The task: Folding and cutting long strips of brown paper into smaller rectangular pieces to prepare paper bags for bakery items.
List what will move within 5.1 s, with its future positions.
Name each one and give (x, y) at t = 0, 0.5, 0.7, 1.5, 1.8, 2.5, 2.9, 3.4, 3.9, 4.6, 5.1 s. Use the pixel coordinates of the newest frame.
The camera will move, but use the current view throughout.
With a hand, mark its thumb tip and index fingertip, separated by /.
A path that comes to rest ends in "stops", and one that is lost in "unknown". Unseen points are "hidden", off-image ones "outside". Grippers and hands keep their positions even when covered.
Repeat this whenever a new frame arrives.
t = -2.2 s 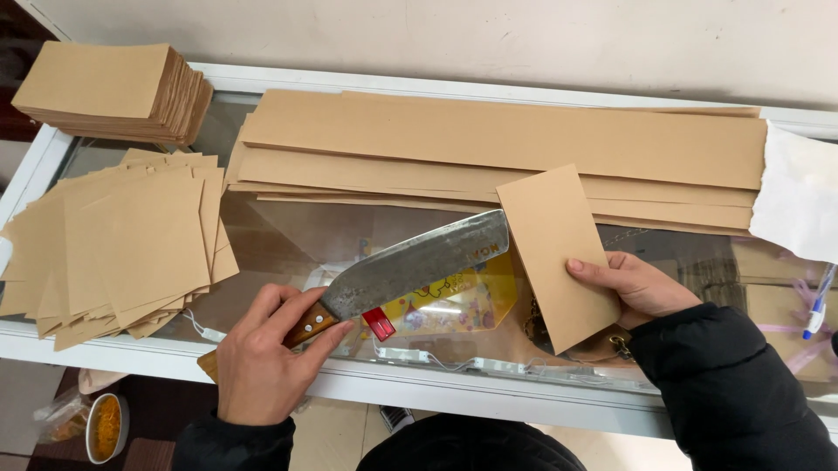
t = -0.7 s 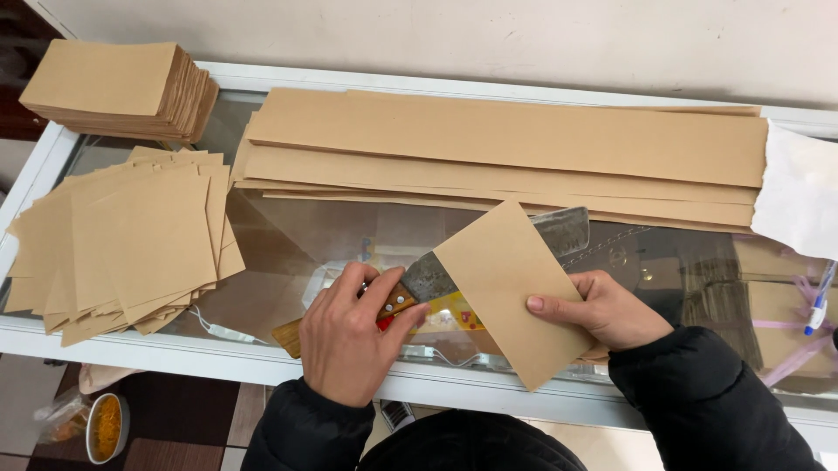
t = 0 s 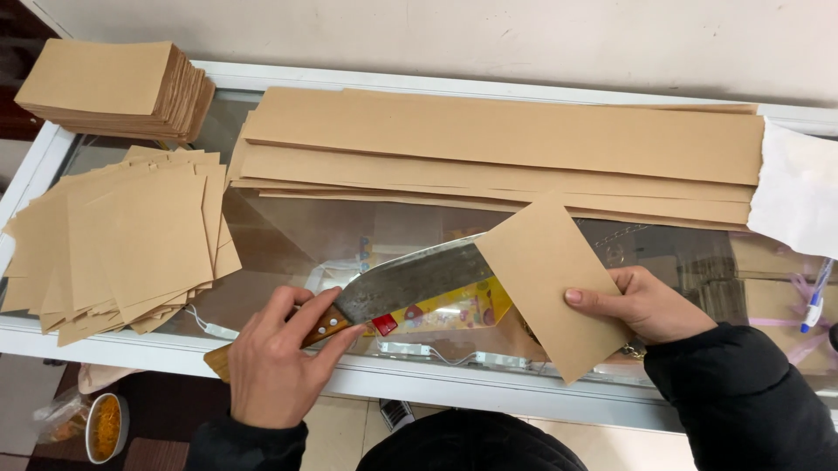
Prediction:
large knife with wooden handle: (373, 293) (431, 284) (422, 286) (427, 293) (421, 290) (421, 292) (401, 289) (283, 290) (277, 295) stops
small folded brown paper piece: (557, 288) (518, 299) (523, 299) (512, 315) (520, 318) (521, 328) (523, 333) (530, 296) (485, 266) (177, 217) (153, 216)
left hand: (360, 327)/(335, 293) (427, 308)/(405, 280) (417, 315)/(392, 284) (430, 315)/(406, 285) (416, 321)/(390, 284) (414, 322)/(389, 285) (393, 320)/(369, 283) (281, 327)/(248, 296) (311, 311)/(278, 265) (138, 273)/(69, 228) (139, 301)/(130, 268)
right hand: (568, 295)/(564, 309) (530, 310)/(522, 319) (538, 310)/(530, 319) (527, 325)/(521, 336) (537, 328)/(529, 339) (535, 338)/(533, 350) (537, 342)/(537, 356) (545, 307)/(538, 323) (496, 271)/(470, 284) (459, 235)/(438, 233) (452, 163)/(463, 126)

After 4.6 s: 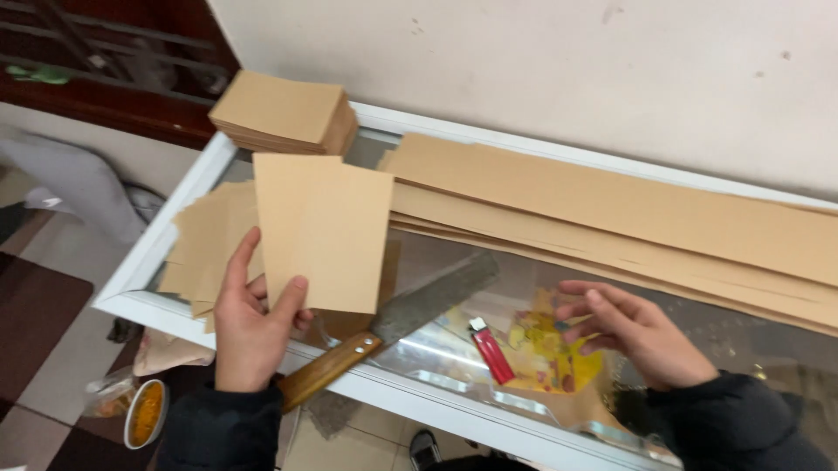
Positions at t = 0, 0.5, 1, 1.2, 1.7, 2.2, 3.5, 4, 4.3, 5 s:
large knife with wooden handle: (393, 323) (393, 323) (389, 319) (377, 315) (360, 315) stops
small folded brown paper piece: (322, 234) (298, 231) stops
long brown paper strip: (626, 207) (626, 207) (629, 204) (636, 206) (596, 303) (479, 314) (587, 349) (595, 356) stops
left hand: (301, 281)/(252, 231) (286, 305)/(280, 273) (380, 351)/(374, 319) (369, 343)/(361, 314) (459, 303)/(457, 297) (378, 299)/(372, 285) (599, 391)/(634, 355) (654, 421)/(657, 366) (653, 419)/(659, 368) (656, 419)/(662, 375)
right hand: (591, 299)/(560, 292) (582, 227)/(593, 195) (600, 224)/(581, 209) (608, 219)/(602, 220) (543, 332)/(546, 322) (759, 386)/(812, 372) (757, 396)/(732, 384) (743, 405)/(719, 402) (745, 408)/(718, 405) (752, 409)/(719, 404)

